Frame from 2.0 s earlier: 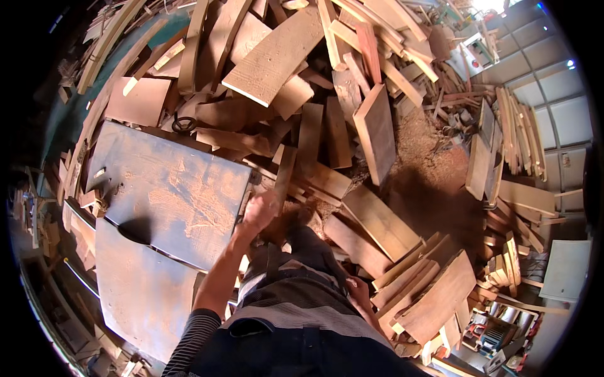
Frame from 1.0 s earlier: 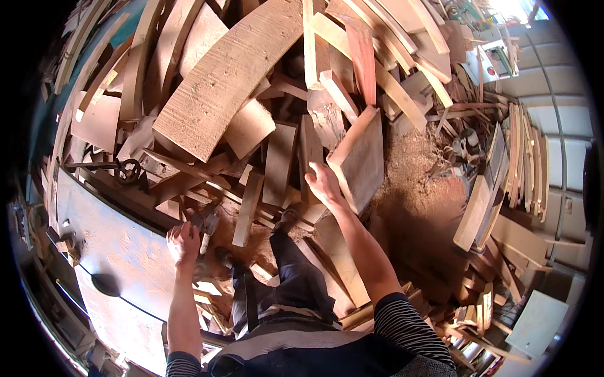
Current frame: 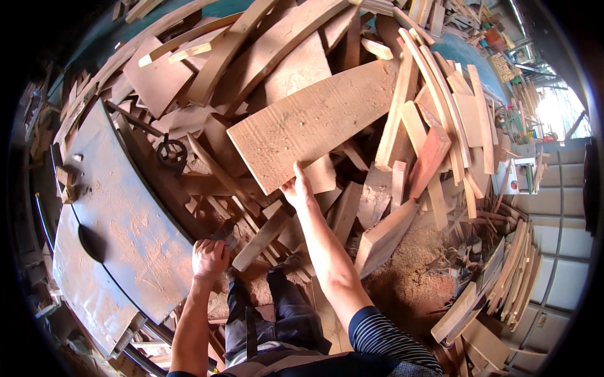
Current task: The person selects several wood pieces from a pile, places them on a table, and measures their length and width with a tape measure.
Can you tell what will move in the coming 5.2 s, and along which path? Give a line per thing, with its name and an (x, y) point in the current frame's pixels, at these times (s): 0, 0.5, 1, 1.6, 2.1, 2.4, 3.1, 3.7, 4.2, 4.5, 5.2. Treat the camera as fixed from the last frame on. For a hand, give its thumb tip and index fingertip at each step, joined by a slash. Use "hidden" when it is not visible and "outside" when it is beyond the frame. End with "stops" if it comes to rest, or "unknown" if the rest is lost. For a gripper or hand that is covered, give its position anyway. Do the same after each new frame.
wide light-brown wooden board: (316, 118) (320, 165) (315, 231) (309, 232) (291, 215) (274, 227) (275, 237) (219, 259) (208, 263) (191, 280) (174, 275)
left hand: (224, 248)/(223, 248) (229, 245)/(223, 246) (246, 266)/(252, 263) (262, 298)/(261, 293) (281, 286)/(272, 267) (248, 279)/(250, 273) (245, 281)/(251, 273) (170, 294)/(158, 282) (201, 318)/(204, 310) (176, 325)/(180, 320) (129, 315)/(134, 318)
right hand: (297, 160)/(287, 162) (317, 219)/(316, 217) (319, 286)/(315, 280) (286, 296)/(296, 300) (249, 295)/(263, 291) (280, 299)/(293, 290) (299, 303)/(295, 296) (223, 317)/(224, 314) (226, 318)/(228, 316) (229, 298)/(226, 301) (241, 263)/(239, 263)

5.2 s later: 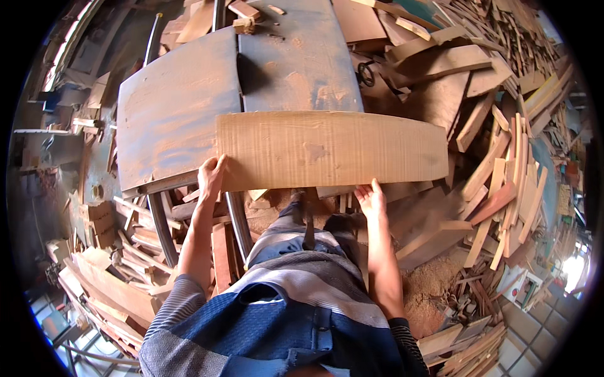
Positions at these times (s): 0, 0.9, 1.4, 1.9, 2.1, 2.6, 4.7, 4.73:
wide light-brown wooden board: (330, 149) (332, 147) (306, 174) (303, 174) (309, 174) (303, 174) (316, 169) (316, 169)
grey metal sliding saw table: (177, 111) (180, 133) (184, 166) (182, 163) (183, 155) stops
left hand: (227, 158)/(224, 165) (224, 196)/(221, 187) (233, 228)/(206, 223) (261, 211)/(248, 194) (290, 206)/(284, 184) (301, 207)/(293, 181) stops
right hand: (373, 179)/(366, 179) (364, 178)/(362, 177) (329, 203)/(329, 200) (316, 214)/(315, 216) (357, 236)/(360, 235) (355, 277)/(358, 276) (361, 253)/(357, 247) (361, 253)/(357, 246)

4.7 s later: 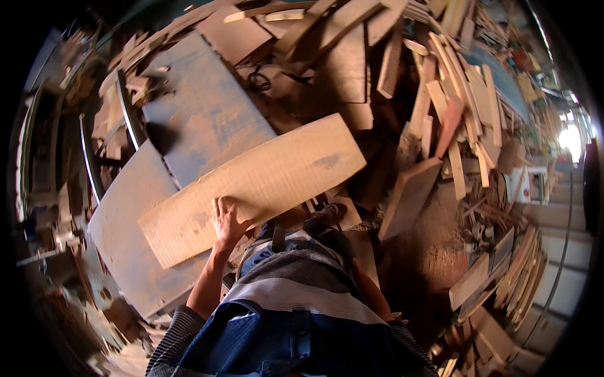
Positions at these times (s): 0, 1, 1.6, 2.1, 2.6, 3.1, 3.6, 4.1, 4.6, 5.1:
wide light-brown wooden board: (257, 186) (266, 179) (247, 195) stops
yellow tape measure: hidden (374, 272) (329, 214) (314, 223) (347, 160) (344, 128) (352, 126) (346, 126) (348, 123) (346, 129)
left hand: (250, 222)/(236, 204) (271, 210)/(257, 190) (328, 201)/(342, 205) (299, 214)/(306, 219) (142, 230)/(148, 231) stops
right hand: (332, 242)/(326, 237) (379, 271)/(380, 265) (321, 219)/(336, 197) (304, 226)/(306, 210) (351, 166)/(350, 152) (348, 136)/(346, 123) (358, 135)/(358, 122) (353, 135)/(351, 121) (356, 132)/(357, 119) (349, 137)/(349, 123)

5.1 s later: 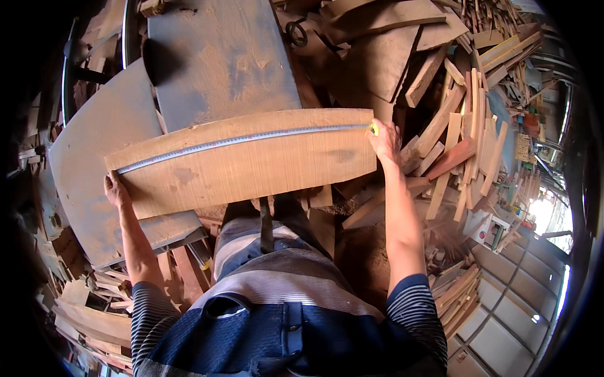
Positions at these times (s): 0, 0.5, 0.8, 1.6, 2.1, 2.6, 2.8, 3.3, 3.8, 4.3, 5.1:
wide light-brown wooden board: (243, 159) (243, 159) (243, 159) (238, 151) (247, 142) (244, 124) (243, 99) (231, 86) (231, 83) (228, 123) (227, 154)
yellow tape measure: (374, 128) (267, 197) (266, 199) (326, 233) (333, 254) hidden hidden hidden hidden hidden hidden
left hand: (111, 170)/(112, 171) (112, 167)/(114, 171) (109, 172)/(111, 171) (211, 198)/(207, 178) (208, 187)/(210, 169) (182, 151)/(191, 141) (180, 114)/(186, 101) (197, 92)/(195, 67) (197, 87)/(195, 63) (210, 142)/(198, 135) (253, 206)/(257, 197)
right hand: (368, 134)/(374, 120) (261, 204)/(261, 187) (258, 207)/(256, 192) (321, 235)/(323, 223) (339, 248)/(336, 243) (321, 240)/(319, 235) (315, 241)/(313, 237) (312, 242)/(309, 239) (312, 241)/(309, 238) (311, 238)/(309, 234) (316, 231)/(316, 228)

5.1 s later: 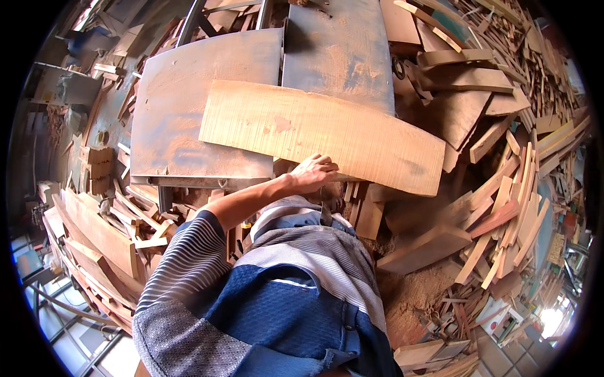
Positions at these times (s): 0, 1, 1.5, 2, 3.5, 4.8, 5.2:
left hand: (329, 180)/(335, 174) (292, 138)/(292, 129) (292, 139)/(293, 130) (292, 138)/(294, 131) (283, 134)/(287, 123) (247, 184)/(240, 158) (246, 183)/(239, 156)
right hand: (363, 243)/(362, 242) (360, 241)/(360, 241) (358, 241)/(357, 242) (356, 237)/(356, 235) (337, 236)/(338, 236) (345, 241)/(347, 238) (349, 192)/(350, 187)

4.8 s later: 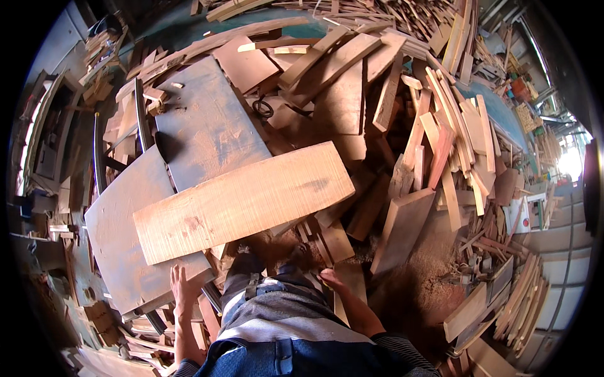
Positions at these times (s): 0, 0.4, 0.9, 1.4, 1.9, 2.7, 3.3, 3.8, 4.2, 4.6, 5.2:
yellow tape measure: hidden (286, 254) (275, 240) (294, 229) (295, 233) (292, 236) stops
grey metal sliding saw table: (134, 226) (134, 226) (121, 236) (121, 243) (121, 243) (123, 234) stops
left hand: (200, 284)/(182, 267) (199, 283)/(181, 266) (196, 273)/(177, 256) stops
right hand: (315, 279)/(316, 275) (280, 241)/(281, 237) (273, 219)/(268, 227) (292, 209)/(286, 217) (290, 211)/(288, 219) (287, 214)/(288, 223) stops

